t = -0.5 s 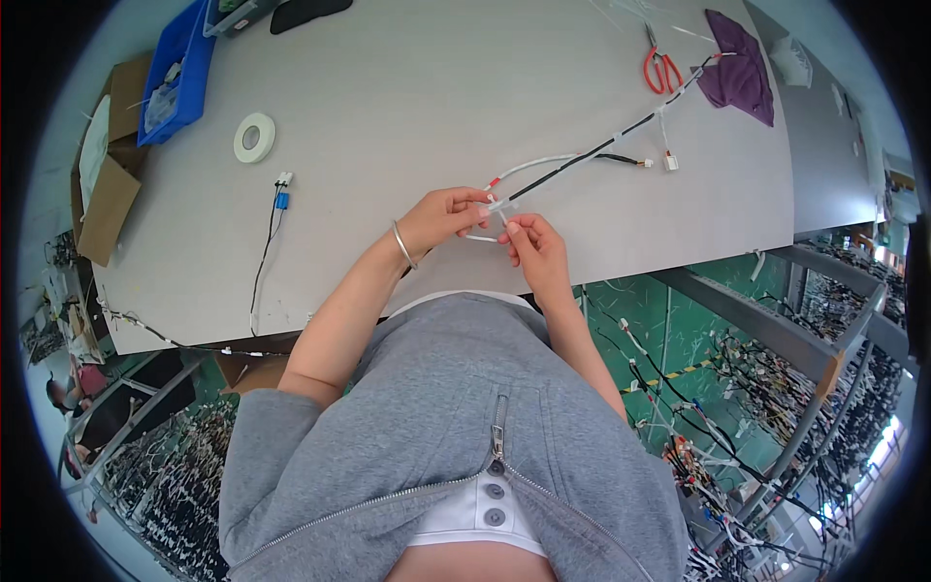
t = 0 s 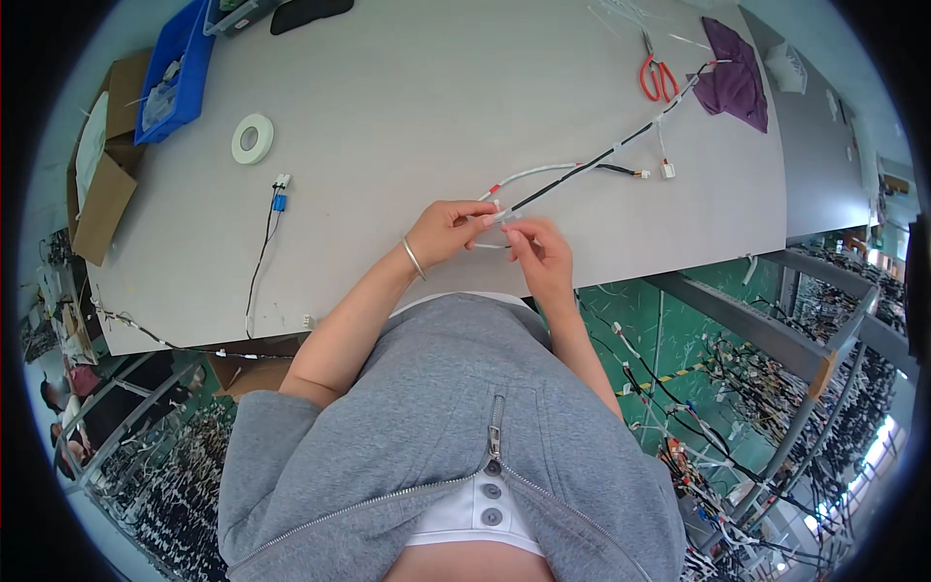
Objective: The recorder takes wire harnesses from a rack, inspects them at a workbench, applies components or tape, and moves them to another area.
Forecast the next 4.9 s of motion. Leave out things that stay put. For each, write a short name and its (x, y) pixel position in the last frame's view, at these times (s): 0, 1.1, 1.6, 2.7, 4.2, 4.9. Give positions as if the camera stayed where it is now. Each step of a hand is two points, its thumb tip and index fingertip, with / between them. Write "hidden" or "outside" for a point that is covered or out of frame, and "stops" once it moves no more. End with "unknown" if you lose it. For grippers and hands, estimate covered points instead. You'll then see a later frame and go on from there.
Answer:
red-handled scissors: (655, 71) (655, 71) (655, 71) (655, 71) (645, 72) (599, 170)
left hand: (492, 219)/(500, 211) (499, 228)/(504, 216) (502, 223)/(501, 204) (502, 221)/(503, 213) (493, 234)/(495, 209) (517, 202)/(517, 194)
right hand: (508, 236)/(512, 216) (511, 207)/(515, 202) (505, 187)/(505, 184) (507, 198)/(505, 197) (651, 66)/(663, 58) (607, 191)/(581, 168)

